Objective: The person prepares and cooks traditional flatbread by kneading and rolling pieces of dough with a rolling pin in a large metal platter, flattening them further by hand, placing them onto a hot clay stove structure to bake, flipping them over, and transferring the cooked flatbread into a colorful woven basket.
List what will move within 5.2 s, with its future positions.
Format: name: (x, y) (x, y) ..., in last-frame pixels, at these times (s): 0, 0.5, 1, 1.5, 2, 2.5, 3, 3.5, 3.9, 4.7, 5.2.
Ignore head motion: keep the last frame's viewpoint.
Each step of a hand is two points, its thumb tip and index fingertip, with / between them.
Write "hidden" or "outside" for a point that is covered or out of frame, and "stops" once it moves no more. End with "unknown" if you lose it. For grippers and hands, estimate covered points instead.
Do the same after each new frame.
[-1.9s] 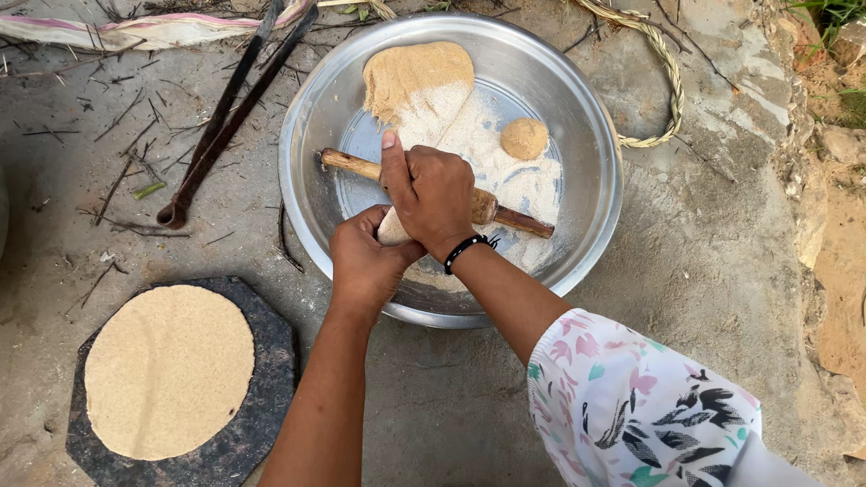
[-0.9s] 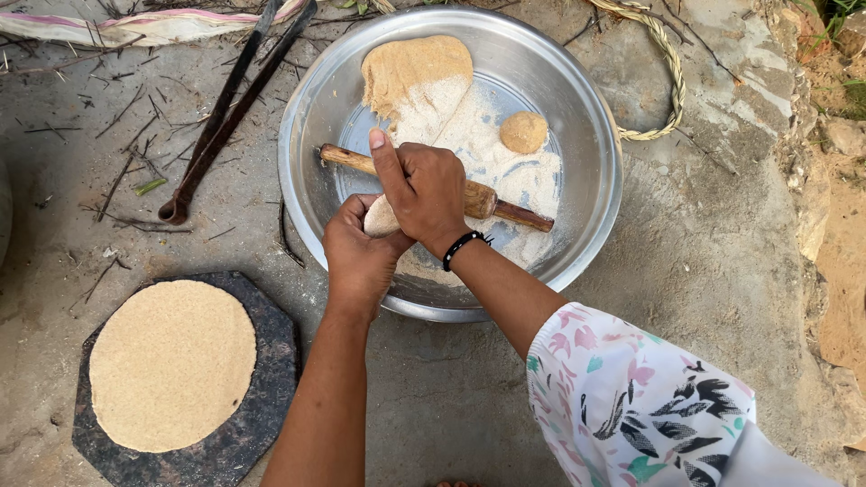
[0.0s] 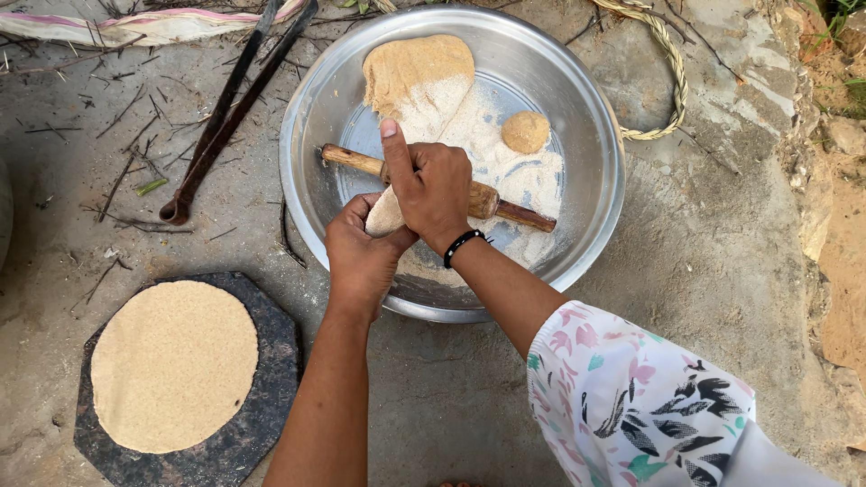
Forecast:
small floured dough disc: (387, 214) (383, 221) (388, 224) (381, 211) (380, 213) (381, 219) (388, 214) (390, 210) (399, 221) (398, 214) (417, 230)
left hand: (422, 226)/(403, 201) (420, 233)/(406, 209) (427, 239)/(408, 214) (421, 222)/(404, 201) (421, 224)/(406, 205) (428, 233)/(407, 202) (432, 229)/(405, 204) (428, 225)/(403, 207) (437, 236)/(416, 215) (425, 230)/(404, 215) (416, 244)/(420, 207)
right hand: (386, 128)/(404, 190) (362, 141)/(393, 189) (359, 147)/(396, 198) (374, 127)/(390, 180) (364, 128)/(389, 185) (343, 146)/(390, 193) (366, 131)/(402, 187) (387, 136)/(408, 188) (376, 150)/(410, 195) (408, 127)/(419, 188) (401, 134)/(423, 193)

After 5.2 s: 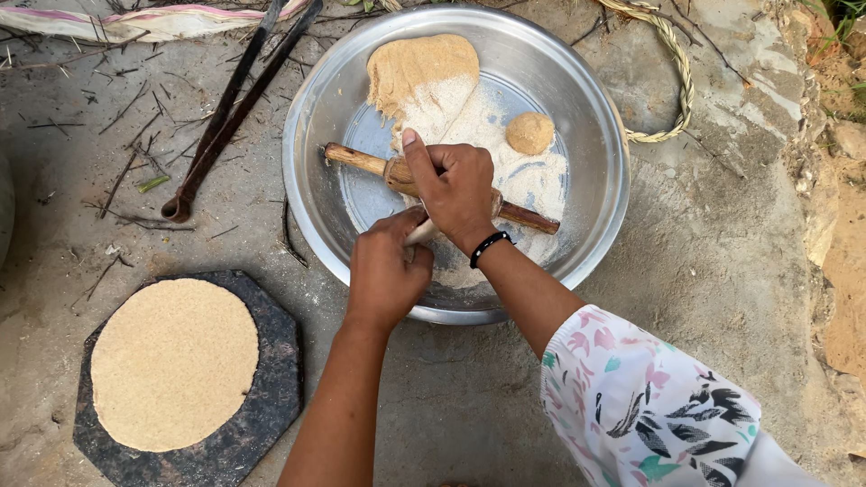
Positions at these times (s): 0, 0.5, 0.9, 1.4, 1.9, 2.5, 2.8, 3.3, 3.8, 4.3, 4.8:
small floured dough disc: (421, 231) (438, 281) stops
left hand: (420, 245)/(424, 208) (409, 212)/(418, 223) (389, 213)/(402, 195) (392, 213)/(392, 186) (41, 227)/(51, 220) unknown
right hand: (406, 135)/(427, 194) (390, 135)/(404, 191) (364, 156)/(361, 161) (366, 157)/(360, 174) (79, 148)/(110, 200) unknown

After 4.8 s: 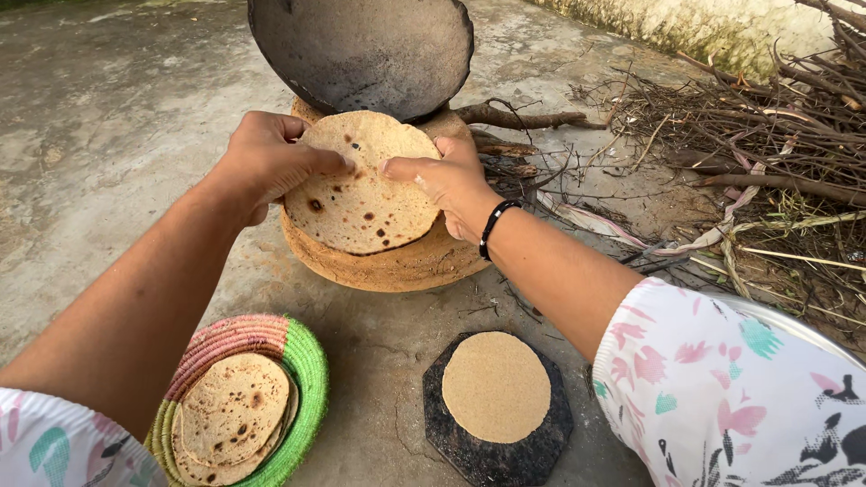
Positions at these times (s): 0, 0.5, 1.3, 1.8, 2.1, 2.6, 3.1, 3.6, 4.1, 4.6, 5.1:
rolled raw flatbread: (497, 387) (497, 387) (497, 387) (497, 387) (497, 387) (497, 387) (497, 387) (509, 362) (495, 361) (501, 361) (546, 304)
cooked flatbread with brown spots: (363, 183) (304, 282) (237, 390) (246, 388) stops
left hand: (348, 166)/(333, 157) (281, 235)/(277, 255) (229, 360)/(211, 363) (237, 381)/(204, 356) (235, 381)/(207, 354) (358, 332)/(350, 309) (494, 368)/(483, 331) (487, 363)/(471, 327) (470, 345)/(460, 338) (475, 343)/(476, 341) (557, 335)/(553, 320)
right hand: (385, 168)/(401, 154) (328, 227)/(324, 249) (249, 363)/(280, 352) (265, 388)/(301, 355) (287, 370)/(298, 333) (390, 337)/(389, 312) (507, 320)/(507, 305) (534, 323)/(531, 312) (542, 320)/(535, 314) (549, 310)/(539, 310) (599, 294)/(534, 299)

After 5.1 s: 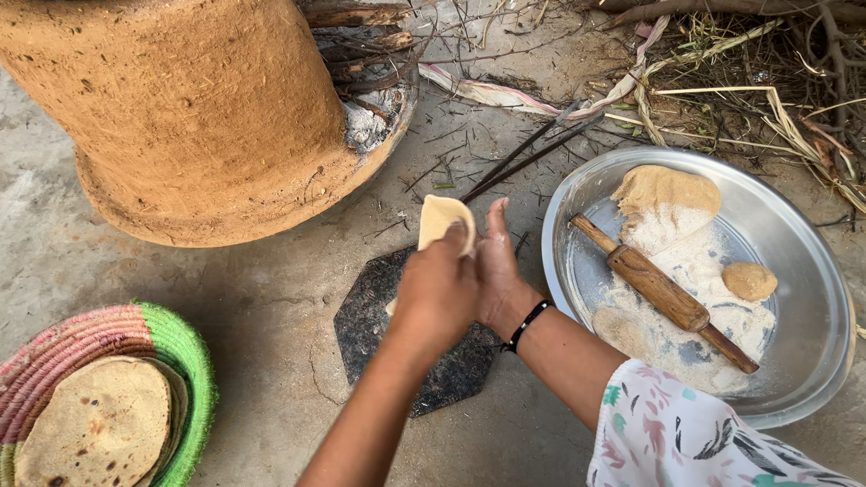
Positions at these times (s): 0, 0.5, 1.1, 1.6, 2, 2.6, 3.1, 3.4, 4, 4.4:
rolled raw flatbread: (444, 233) (387, 285) (397, 257) (375, 274) (451, 245) (446, 242) (328, 246) (249, 184) outside outside
left hand: (460, 266)/(458, 248) (350, 246)/(381, 218) (328, 217)/(390, 183) (361, 212)/(399, 176) (376, 185)/(398, 166) (368, 183)/(392, 163) (329, 205)/(381, 171) (253, 150)/(315, 109) outside outside
right hand: (505, 205)/(439, 226) (385, 220)/(379, 193) (436, 195)/(410, 179) (393, 216)/(397, 159) (432, 194)/(410, 161) (425, 197)/(401, 167) (350, 177)/(373, 125) (307, 85)/(336, 52) outside outside

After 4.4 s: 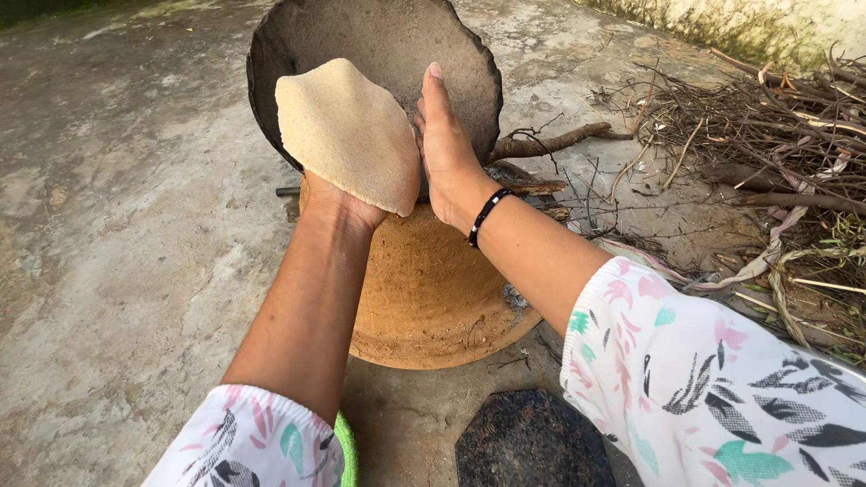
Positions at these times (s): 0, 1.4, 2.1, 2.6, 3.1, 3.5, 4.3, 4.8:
rolled raw flatbread: (346, 134) (385, 148) (398, 146) (386, 156) (386, 156) (386, 156) (386, 156) hidden
left hand: (329, 96)/(360, 87) (469, 151)/(458, 125) (394, 200)/(372, 183) (375, 194)/(348, 172) (389, 202)/(362, 189) (445, 205)/(449, 191) (682, 327)/(674, 286) (722, 423)/(723, 388)
right hand: (435, 71)/(430, 87) (422, 52)/(431, 36) (402, 98)/(409, 94) (392, 191)/(412, 182) (396, 193)/(433, 200) (461, 199)/(461, 172) (699, 327)/(701, 259) (725, 416)/(742, 359)

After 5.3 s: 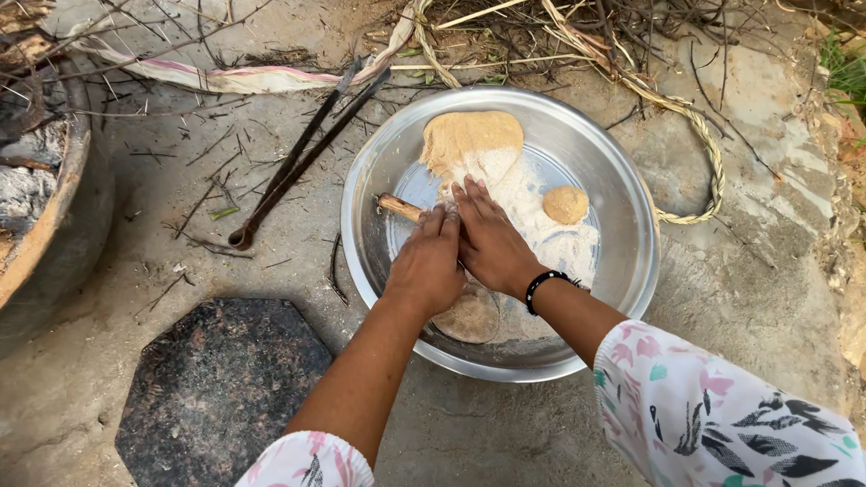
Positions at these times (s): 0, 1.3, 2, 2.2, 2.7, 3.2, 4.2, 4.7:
small floured dough disc: (467, 314) (467, 314) (467, 314) (467, 314) (467, 314) (467, 314) (481, 312) (484, 303)
left hand: (452, 268)/(451, 221) (450, 180)/(434, 135) (452, 176)/(447, 128) (457, 163)/(449, 113) (460, 165)/(450, 122) (459, 223)/(438, 194) (472, 301)/(454, 274) (521, 318)/(501, 269)
right hand: (458, 240)/(459, 189) (455, 184)/(465, 130) (465, 166)/(475, 123) (466, 169)/(473, 122) (466, 170)/(473, 124) (462, 175)/(476, 133) (490, 236)/(496, 200) (501, 220)/(495, 190)

